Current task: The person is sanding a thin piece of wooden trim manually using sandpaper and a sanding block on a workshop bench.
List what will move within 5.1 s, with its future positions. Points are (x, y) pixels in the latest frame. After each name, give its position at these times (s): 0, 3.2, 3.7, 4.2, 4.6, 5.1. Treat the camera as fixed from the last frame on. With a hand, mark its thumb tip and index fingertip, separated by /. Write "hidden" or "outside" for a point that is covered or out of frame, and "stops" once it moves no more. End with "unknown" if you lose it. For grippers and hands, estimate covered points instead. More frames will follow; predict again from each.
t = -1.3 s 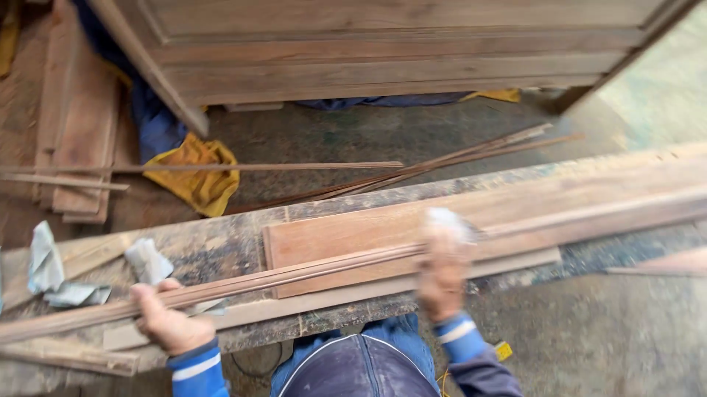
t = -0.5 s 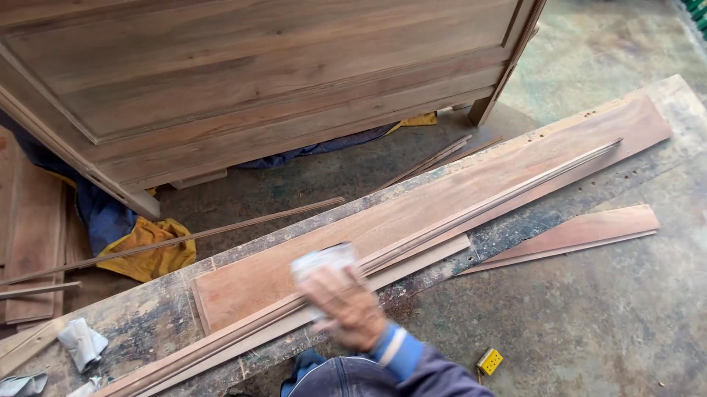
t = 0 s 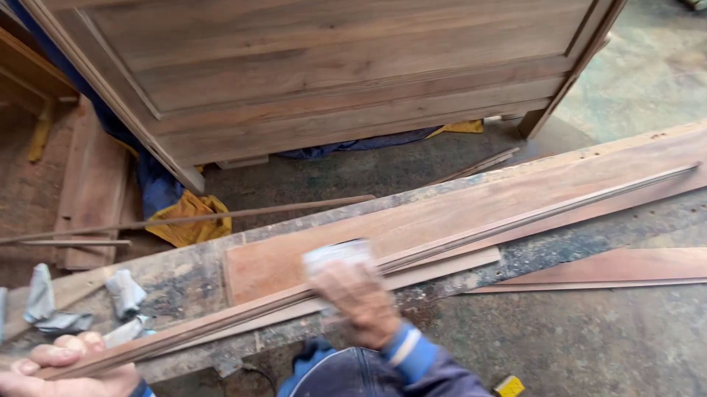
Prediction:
long thin wooden trim strip: (320, 288) hidden hidden (277, 314) (179, 302) (164, 308)
folded sandpaper sanding pad: (338, 261) (472, 263) (466, 256) (473, 242) (325, 275) (314, 292)
right hand: (330, 308)/(324, 274) (461, 273)/(456, 255) (457, 270)/(451, 251) (486, 273)/(464, 246) (334, 279)/(312, 257) (318, 282)/(309, 265)

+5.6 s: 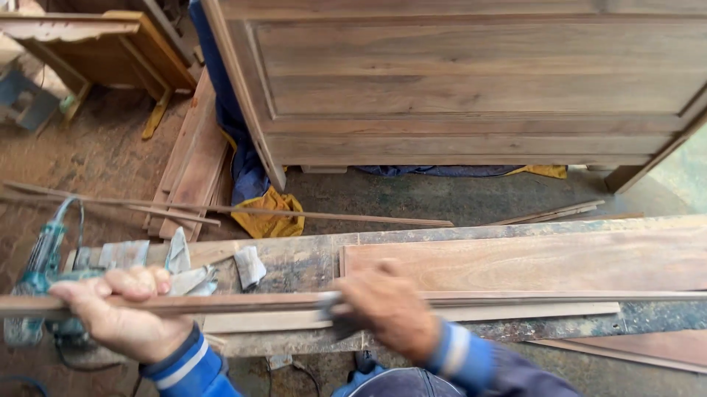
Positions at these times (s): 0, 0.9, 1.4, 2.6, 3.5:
long thin wooden trim strip: (304, 301) (296, 311) (298, 312) (307, 324) (287, 318)
folded sandpaper sanding pad: (340, 313) (390, 312) (410, 312) (393, 307) (375, 300)
left hand: (55, 303)/(119, 303) (59, 299)/(112, 306) (60, 306)/(114, 308) (62, 327)/(122, 325) (47, 320)/(115, 320)
right hand: (336, 311)/(337, 294) (392, 312)/(381, 291) (413, 310)/(404, 293) (395, 297)/(386, 291) (395, 287)/(387, 280)

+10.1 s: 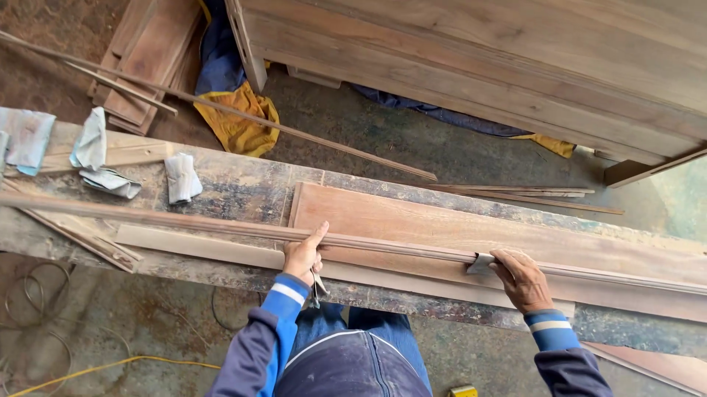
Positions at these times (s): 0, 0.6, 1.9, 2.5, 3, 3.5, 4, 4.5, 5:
long thin wooden trim strip: (348, 243) (336, 236) (293, 244) (285, 243) stops
folded sandpaper sanding pad: (481, 264) (435, 243) (396, 246) (375, 245) (359, 238) (362, 236) (353, 234) (361, 239) (413, 244)
left hand: (323, 226)/(322, 237) (302, 220)/(292, 243) (223, 222)/(198, 238) (223, 225)/(199, 242) (231, 223)/(205, 238) stops
right hand: (494, 264)/(496, 251) (454, 249)/(446, 240) (398, 249)/(392, 241) (373, 249)/(369, 244) (357, 245)/(345, 238) (358, 242)/(346, 238) (349, 241)/(335, 237) (356, 245)/(346, 240) (409, 252)/(401, 246)

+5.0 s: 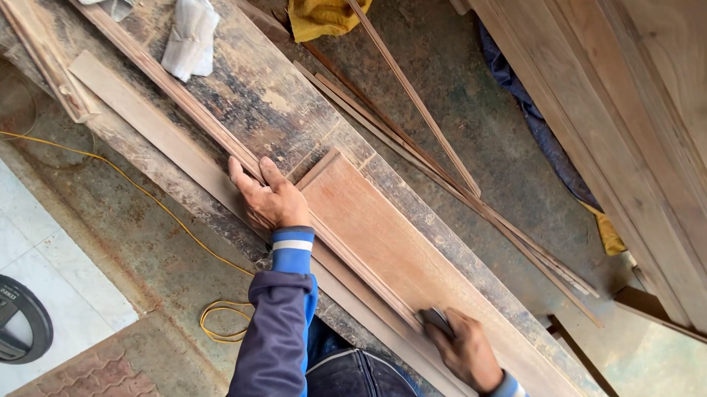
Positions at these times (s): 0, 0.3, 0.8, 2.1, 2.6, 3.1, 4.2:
long thin wooden trim strip: (313, 222) (316, 233) (303, 230) (315, 233) (311, 236) (321, 227) (326, 286)
folded sandpaper sanding pad: (436, 321) (386, 282) (432, 332) (437, 336) (418, 302) (390, 314) (435, 384)
left hand: (265, 160)/(230, 156) (267, 166)/(233, 161) (264, 164)/(231, 159) (263, 166)/(231, 164) (260, 171)/(224, 168) (279, 160)/(247, 156) (224, 178)/(230, 189)
right hand: (426, 325)/(422, 312) (397, 301)/(395, 286) (437, 345)/(435, 329) (433, 342)/(436, 329) (403, 310)/(400, 296) (385, 321)/(385, 294) (403, 385)/(440, 374)

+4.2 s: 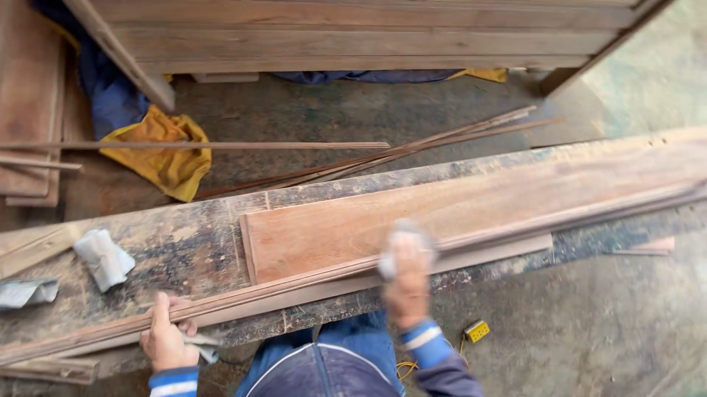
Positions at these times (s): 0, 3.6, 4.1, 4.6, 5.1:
long thin wooden trim strip: (304, 280) hidden (556, 205) (523, 209) (373, 243)
folded sandpaper sanding pad: (405, 248) (646, 201) (672, 195) (676, 186) (661, 187)
right hand: (396, 271)/(398, 240) (623, 197)/(643, 185) (651, 176)/(674, 172) (658, 169)/(668, 166) (621, 180)/(635, 170)

